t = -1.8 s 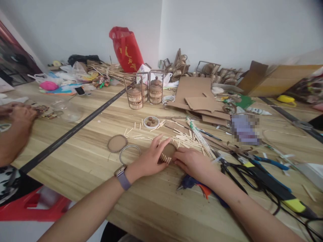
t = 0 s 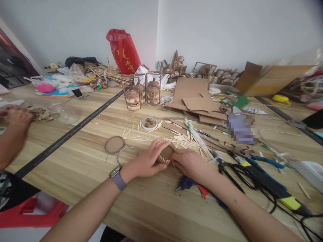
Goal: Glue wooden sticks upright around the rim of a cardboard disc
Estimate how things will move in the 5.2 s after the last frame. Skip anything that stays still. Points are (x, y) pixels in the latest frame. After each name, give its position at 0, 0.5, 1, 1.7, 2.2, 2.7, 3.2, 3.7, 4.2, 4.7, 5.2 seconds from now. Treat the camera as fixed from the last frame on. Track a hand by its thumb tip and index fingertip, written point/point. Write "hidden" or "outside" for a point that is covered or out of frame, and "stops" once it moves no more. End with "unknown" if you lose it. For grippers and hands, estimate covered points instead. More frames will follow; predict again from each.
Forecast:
blue hot glue gun: (192, 184) (192, 184) (192, 184) (192, 184) (192, 184) (199, 178) (201, 169) (214, 174) (204, 181) (200, 181) (200, 181)
left hand: (167, 167)/(171, 142) (153, 141)/(154, 146) (148, 140)/(148, 141) (148, 139)/(148, 140) (150, 140)/(152, 138) (148, 137)/(147, 134) (168, 175)/(165, 135) (167, 170)/(168, 136) stops
right hand: (175, 161)/(174, 164) (176, 161)/(174, 164) (176, 161)/(175, 164) (175, 162)/(174, 164) (183, 162)/(180, 165) (208, 194)/(217, 192) (211, 181)/(209, 175) (206, 183)/(203, 182) (193, 185)/(192, 181) (189, 184)/(193, 188) (188, 183)/(193, 189)

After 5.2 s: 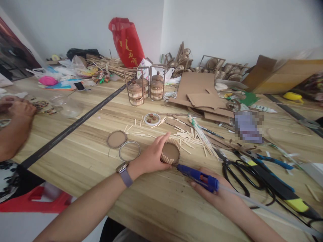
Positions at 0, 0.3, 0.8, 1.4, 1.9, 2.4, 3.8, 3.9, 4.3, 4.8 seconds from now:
blue hot glue gun: (203, 179) (203, 179) (203, 179) (204, 179) (204, 179) (216, 173) (198, 181) stops
short wooden stick: hidden hidden hidden hidden hidden hidden hidden hidden (189, 152) (175, 162)
right hand: (191, 180)/(195, 186) (191, 180)/(194, 185) (191, 180)/(195, 185) (191, 180)/(194, 185) (192, 180)/(196, 186) (199, 176)/(197, 175) (193, 151)/(189, 152) (192, 151)/(187, 151) (192, 154)/(188, 155) (178, 161)/(176, 163)

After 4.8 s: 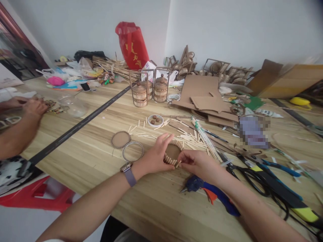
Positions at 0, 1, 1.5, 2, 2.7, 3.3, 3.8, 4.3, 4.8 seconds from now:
blue hot glue gun: (203, 186) (203, 186) (203, 186) (203, 186) (210, 177) (214, 172) (213, 171) (209, 172) (208, 173)

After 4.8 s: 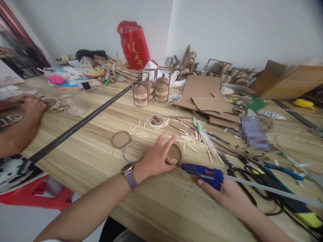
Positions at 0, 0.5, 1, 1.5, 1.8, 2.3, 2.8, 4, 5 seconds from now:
blue hot glue gun: (209, 175) (208, 175) (208, 175) (208, 175) (208, 175) (212, 182) (202, 187) stops
right hand: (198, 178)/(194, 177) (198, 178)/(193, 175) (197, 178)/(193, 175) (197, 178)/(193, 176) (197, 179)/(193, 178) (210, 185)/(212, 198) (206, 155)/(207, 158) (182, 163)/(182, 165) (181, 162)/(179, 167)

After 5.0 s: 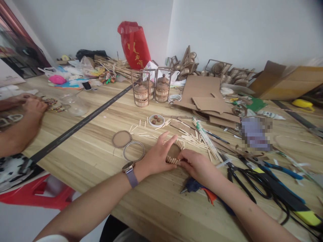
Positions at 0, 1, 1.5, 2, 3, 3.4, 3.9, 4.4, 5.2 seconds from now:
blue hot glue gun: (199, 186) (199, 186) (205, 182) (207, 181) (212, 178) stops
right hand: (181, 162)/(179, 166) (182, 160)/(178, 156) (214, 191)/(221, 193) unknown

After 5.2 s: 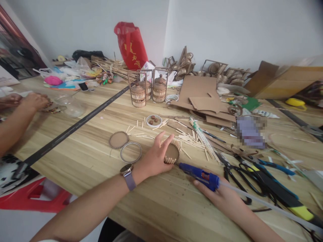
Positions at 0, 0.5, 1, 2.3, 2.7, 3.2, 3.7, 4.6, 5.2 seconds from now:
blue hot glue gun: (204, 177) (214, 170) (210, 182) (199, 188) stops
right hand: (195, 179)/(192, 179) (202, 174)/(202, 180) (209, 173)/(221, 185) (182, 159)/(178, 163) (180, 161)/(176, 165) (178, 161)/(175, 166) stops

